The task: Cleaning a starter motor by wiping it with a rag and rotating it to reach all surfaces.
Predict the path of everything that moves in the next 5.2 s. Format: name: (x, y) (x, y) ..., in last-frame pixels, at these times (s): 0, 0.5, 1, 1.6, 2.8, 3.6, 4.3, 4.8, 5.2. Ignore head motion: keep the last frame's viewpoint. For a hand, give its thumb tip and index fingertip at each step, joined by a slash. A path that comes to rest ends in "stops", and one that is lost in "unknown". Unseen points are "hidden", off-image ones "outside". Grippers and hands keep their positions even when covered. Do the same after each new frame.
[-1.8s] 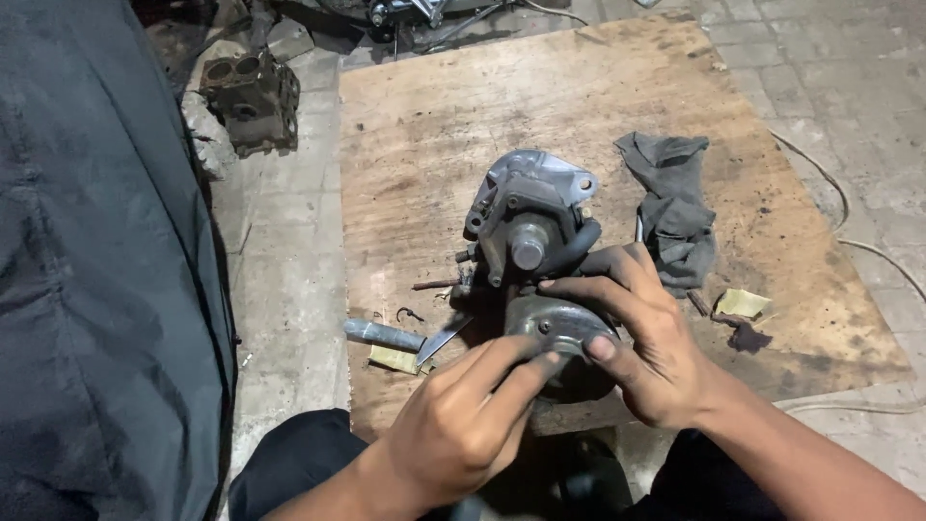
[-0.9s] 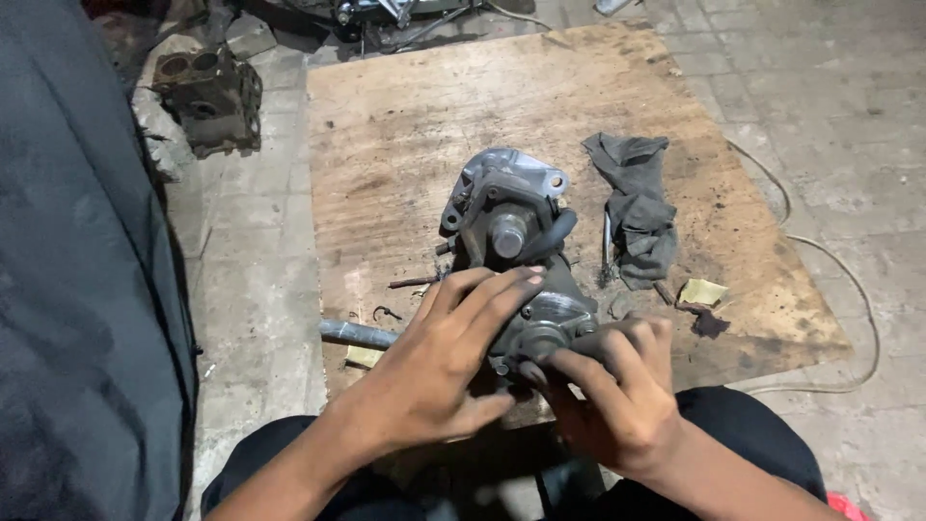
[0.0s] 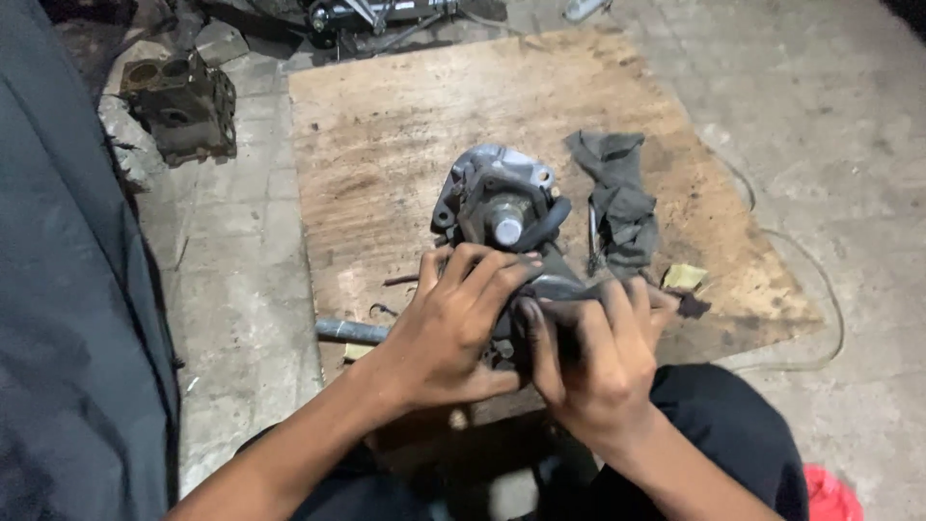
small folded piece of sandpaper: (527, 297) (565, 327) (564, 312) (552, 323) (562, 344) (627, 328) (538, 413) (549, 419) (564, 424)
left hand: (529, 375)/(534, 262) (533, 377)/(532, 262) (536, 377)/(535, 260) (533, 374)/(529, 262) (521, 367)/(514, 265) (462, 348)/(468, 320) (529, 420)/(538, 395) (543, 429)/(539, 416) (557, 444)/(550, 427)
right hand: (536, 314)/(560, 326) (570, 331)/(598, 347) (564, 319)/(591, 332) (556, 330)/(582, 345) (578, 346)/(601, 362) (646, 328)/(656, 339) (588, 350)/(599, 332) (550, 422)/(550, 416) (557, 434)/(564, 418)

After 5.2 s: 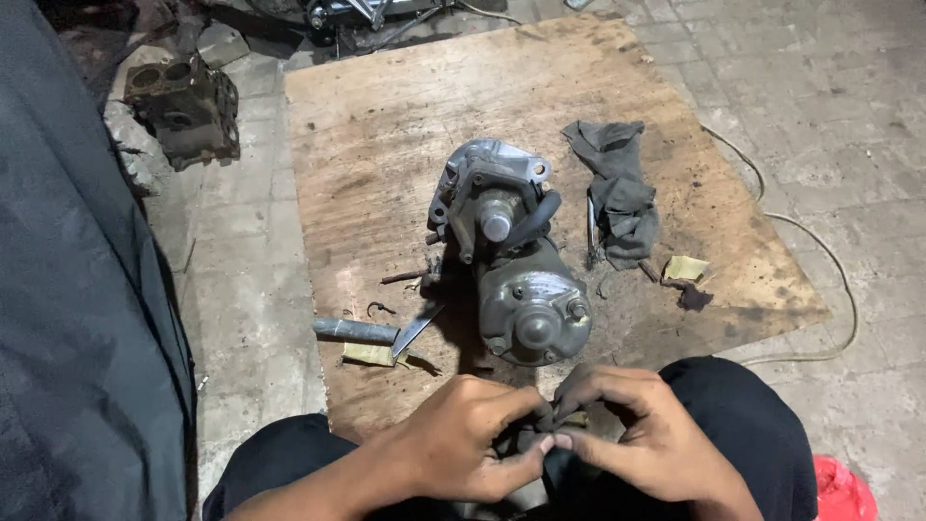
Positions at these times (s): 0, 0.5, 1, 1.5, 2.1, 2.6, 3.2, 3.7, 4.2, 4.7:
small folded piece of sandpaper: (558, 426) (549, 346) (546, 321) (539, 299) (529, 338) (527, 303) (543, 320) (521, 308) (540, 350) (560, 320)
left hand: (550, 445)/(543, 429) (538, 415)/(515, 312) (542, 375)/(532, 254) (542, 373)/(534, 258) (544, 363)/(534, 258) (540, 368)/(533, 257) (543, 384)/(533, 257) (544, 360)/(536, 256) (532, 377)/(534, 255) (545, 391)/(539, 258)
right hand: (552, 435)/(560, 419) (560, 348)/(572, 341) (557, 315)/(609, 273) (542, 293)/(595, 250) (533, 329)/(596, 281) (540, 292)/(597, 248) (546, 308)/(585, 261) (527, 317)/(569, 269) (552, 332)/(593, 281) (577, 307)/(602, 311)

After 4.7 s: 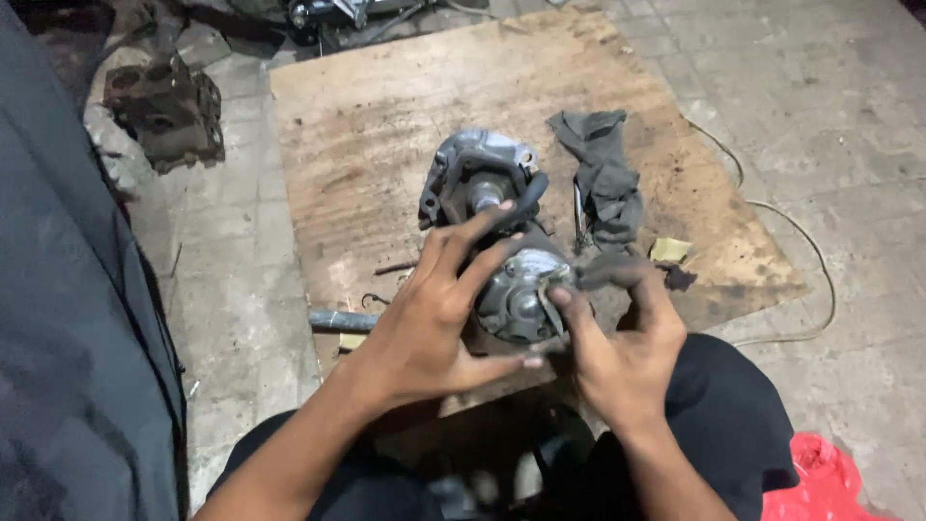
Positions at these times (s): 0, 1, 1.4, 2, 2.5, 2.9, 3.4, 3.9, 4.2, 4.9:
grey metal starter motor: (502, 236) (499, 222) (487, 216) (492, 222) (492, 223) (497, 224) (493, 221) (498, 219) (507, 225) (505, 233)
small folded piece of sandpaper: (551, 300) (521, 294) (511, 299) (543, 292) (527, 294) (518, 290) (518, 287) (551, 292) (538, 297) (573, 331)
left hand: (539, 368)/(529, 238) (519, 365)/(524, 239) (520, 355)/(517, 244) (519, 359)/(518, 241) (522, 358)/(524, 244) (522, 362)/(523, 241) (522, 358)/(521, 238) (523, 359)/(520, 242) (518, 357)/(524, 242) (526, 367)/(518, 246)
right hand: (568, 286)/(591, 289) (518, 297)/(547, 267) (514, 304)/(535, 286) (541, 293)/(560, 287) (527, 302)/(544, 294) (515, 297)/(539, 287) (520, 300)/(539, 286) (543, 304)/(566, 301) (530, 308)/(557, 303) (568, 335)/(585, 326)

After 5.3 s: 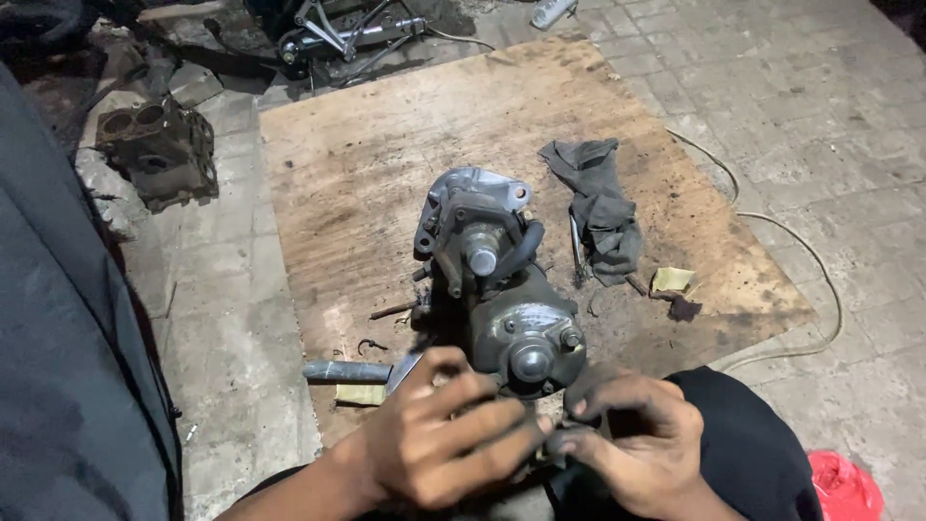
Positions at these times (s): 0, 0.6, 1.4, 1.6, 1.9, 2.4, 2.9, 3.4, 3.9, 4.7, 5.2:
small folded piece of sandpaper: (556, 428) (536, 446) (544, 395) (549, 383) (621, 352) (597, 369) (559, 349) (549, 333) (555, 359) (550, 368) (562, 389)
left hand: (532, 456)/(537, 427) (524, 466)/(516, 461) (526, 398)/(525, 319) (520, 392)/(524, 315) (518, 397)/(525, 317) (514, 399)/(527, 318) (516, 396)/(526, 317) (517, 394)/(524, 313) (514, 392)/(520, 310) (521, 391)/(517, 308) (510, 394)/(515, 310)
right hand: (560, 445)/(585, 415) (538, 475)/(539, 453) (564, 411)/(557, 395) (560, 408)/(560, 394) (620, 371)/(629, 364) (594, 379)/(622, 356) (556, 355)/(572, 359) (561, 367)/(557, 340) (562, 382)/(559, 355) (563, 387)/(556, 369) (573, 399)/(584, 379)

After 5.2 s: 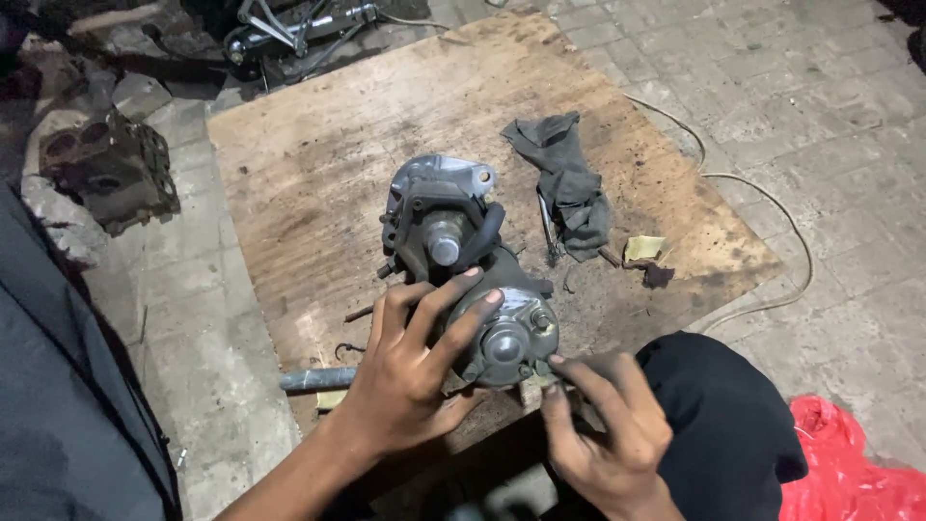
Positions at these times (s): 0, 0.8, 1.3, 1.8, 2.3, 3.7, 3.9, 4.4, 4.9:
small folded piece of sandpaper: (543, 372) (554, 359) (548, 342) (553, 346) (543, 347) (566, 318) (557, 334) (552, 342) (553, 380)
left hand: (494, 383)/(487, 298) (492, 383)/(492, 302) (494, 385)/(490, 301) (501, 385)/(489, 313) (503, 382)/(485, 309) (495, 386)/(484, 300) (497, 385)/(484, 298) (494, 387)/(486, 300) (510, 396)/(492, 306)
right hand: (555, 381)/(564, 360) (562, 369)/(564, 383) (552, 349)/(561, 344) (542, 357)/(551, 353) (543, 346)/(550, 346) (577, 327)/(577, 343) (570, 332)/(575, 355) (562, 342)/(568, 345) (559, 388)/(564, 382)

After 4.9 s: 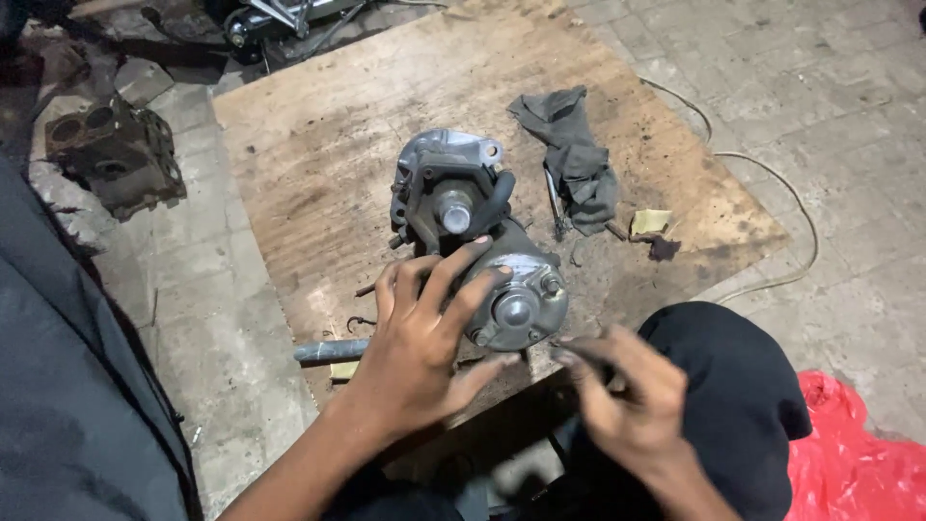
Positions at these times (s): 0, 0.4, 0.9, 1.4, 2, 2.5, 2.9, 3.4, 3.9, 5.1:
small folded piece of sandpaper: (558, 347) (593, 282) (563, 304) (559, 305) (577, 280) (571, 290) (635, 255) (566, 304) (536, 279) hidden
left hand: (517, 363)/(498, 273) (519, 364)/(491, 268) (514, 352)/(493, 267) (512, 354)/(491, 267) (512, 351)/(493, 267) (511, 350)/(491, 264) (510, 351)/(493, 268) (523, 364)/(498, 264) (522, 357)/(501, 260) (518, 356)/(501, 253)
right hand: (565, 355)/(570, 348) (611, 280)/(605, 269) (601, 323)/(579, 304) (590, 319)/(563, 301) (580, 324)/(559, 298) (580, 326)/(559, 294) (660, 257)/(638, 247) (579, 300)/(583, 288) (542, 292)/(538, 278) (586, 175)/(585, 169)

